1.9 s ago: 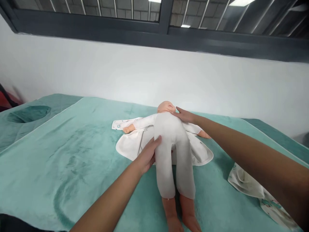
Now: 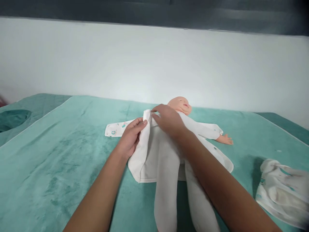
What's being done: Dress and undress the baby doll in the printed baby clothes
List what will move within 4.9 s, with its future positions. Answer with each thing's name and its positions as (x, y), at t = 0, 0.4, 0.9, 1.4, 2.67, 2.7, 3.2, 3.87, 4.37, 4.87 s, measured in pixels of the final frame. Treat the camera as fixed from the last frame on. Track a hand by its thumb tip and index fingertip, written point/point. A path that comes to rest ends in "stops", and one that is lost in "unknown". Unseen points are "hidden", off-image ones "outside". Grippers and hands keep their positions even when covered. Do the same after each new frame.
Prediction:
baby doll: (174, 137) (177, 137) (177, 141) (188, 148) (167, 136) (165, 135) (166, 133) (163, 132) (167, 133) (166, 165)
printed baby shirt: (150, 151) (152, 152) (153, 143) (178, 153) (202, 160) (202, 160) (187, 153) (231, 162) (262, 167) (222, 151)
left hand: (150, 122)/(150, 122) (150, 126)/(151, 127) (159, 115)/(161, 118) (172, 150)/(167, 139) (198, 125)/(202, 115) (197, 125)/(201, 117) (191, 124)/(195, 124) (194, 126)/(190, 119) (198, 128)/(192, 122) unknown
right hand: (158, 114)/(155, 115) (191, 113)/(189, 124) (180, 112)/(176, 123) (187, 115)/(189, 130) unknown

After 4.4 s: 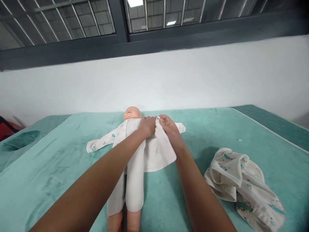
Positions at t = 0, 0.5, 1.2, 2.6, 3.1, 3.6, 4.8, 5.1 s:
baby doll: (132, 134) (130, 159) stops
printed baby shirt: (153, 145) (137, 139) (129, 144) (117, 153) stops
printed baby pants: (243, 184) (243, 184) (243, 184) (243, 184) (217, 178) (70, 194) outside hidden
right hand: (160, 119)/(159, 119) (134, 141)/(132, 125) (134, 138)/(130, 139) (177, 182)/(177, 177) (209, 168)/(207, 160) (18, 230)/(47, 171) (23, 210)/outside unknown

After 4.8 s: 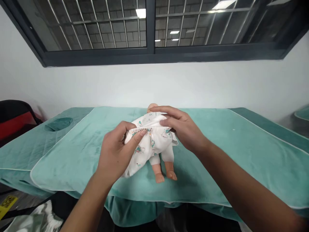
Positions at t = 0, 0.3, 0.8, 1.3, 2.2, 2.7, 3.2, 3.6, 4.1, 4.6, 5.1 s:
printed baby pants: (147, 140) (147, 144) (161, 157) (158, 170) (155, 169) (158, 179) (161, 186) (170, 189) (170, 183) (165, 170) (164, 166)
left hand: (142, 131)/(139, 136) (142, 115)/(140, 116) (156, 140)/(151, 145) (165, 153)/(166, 149) (155, 137)/(153, 131) (151, 164)/(155, 150) (161, 189)/(165, 171) (174, 171)/(179, 168) (183, 173)/(184, 164) (172, 150)/(171, 146) (168, 147)/(170, 139)
right hand: (161, 123)/(151, 116) (165, 134)/(160, 135) (172, 111)/(175, 124) (165, 127)/(156, 127) (163, 160)/(154, 156) (168, 146)/(153, 151) (178, 170)/(161, 168) (181, 187)/(169, 170) (181, 173)/(181, 171) (178, 155)/(174, 148) (181, 149)/(178, 147)

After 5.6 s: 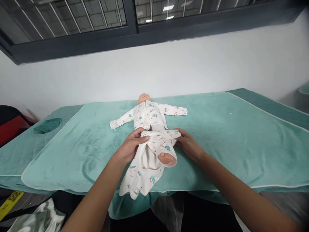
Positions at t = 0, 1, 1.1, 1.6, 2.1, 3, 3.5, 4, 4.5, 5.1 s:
printed baby pants: (151, 158) (147, 155) (146, 154) (147, 153) (150, 155) (152, 155) (154, 165) (156, 176) (153, 174) (153, 160)
left hand: (150, 137)/(145, 137) (147, 120)/(141, 127) (153, 135)/(150, 137) (145, 129)/(147, 130) (143, 127)/(147, 127) (150, 149)/(152, 139) (142, 155)/(140, 147) (141, 178)/(139, 171) (139, 171)/(139, 165) (131, 142)/(133, 142)
right hand: (173, 135)/(171, 134) (150, 131)/(153, 130) (152, 128)/(154, 127) (146, 136)/(147, 140) (146, 139)/(142, 137) (147, 140)/(144, 140) (147, 150)/(148, 153) (151, 158)/(152, 159) (147, 160)/(147, 158) (145, 152)/(145, 148)

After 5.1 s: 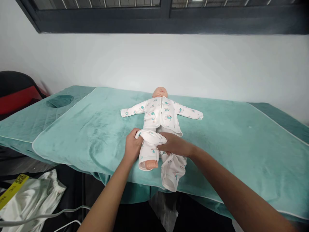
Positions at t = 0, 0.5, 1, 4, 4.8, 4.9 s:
printed baby shirt: (161, 114) (160, 111) (177, 114) (143, 103) stops
printed baby pants: (163, 158) (162, 154) (162, 154) (161, 139) stops
left hand: (143, 135)/(144, 136) (151, 126)/(150, 128) (130, 115)/(131, 118) (148, 115)/(145, 113) (145, 111)/(147, 111) (145, 111)/(147, 111)
right hand: (157, 148)/(156, 144) (169, 127)/(170, 128) (198, 113)/(196, 118) (169, 117)/(175, 117) (173, 113)/(172, 111) (173, 113)/(172, 111)

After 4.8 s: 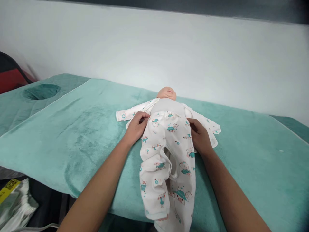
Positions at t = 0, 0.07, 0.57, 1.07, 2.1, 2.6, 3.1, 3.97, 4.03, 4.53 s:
printed baby pants: (168, 162) (168, 162) (167, 163) (167, 153) (164, 154) (162, 152) (166, 156) (168, 151) (167, 152) (168, 154)
left hand: (148, 118)/(150, 118) (148, 118)/(151, 118) (153, 118)/(154, 117) (155, 103)/(154, 104) unknown
right hand: (186, 125)/(184, 120) (186, 124)/(183, 120) (186, 122)/(185, 122) (184, 110)/(184, 116) (186, 119)/(185, 116) (186, 119)/(185, 116) (183, 113)/(181, 112) (180, 103)/(179, 107) (181, 104)/(179, 107) (183, 116)/(181, 115)

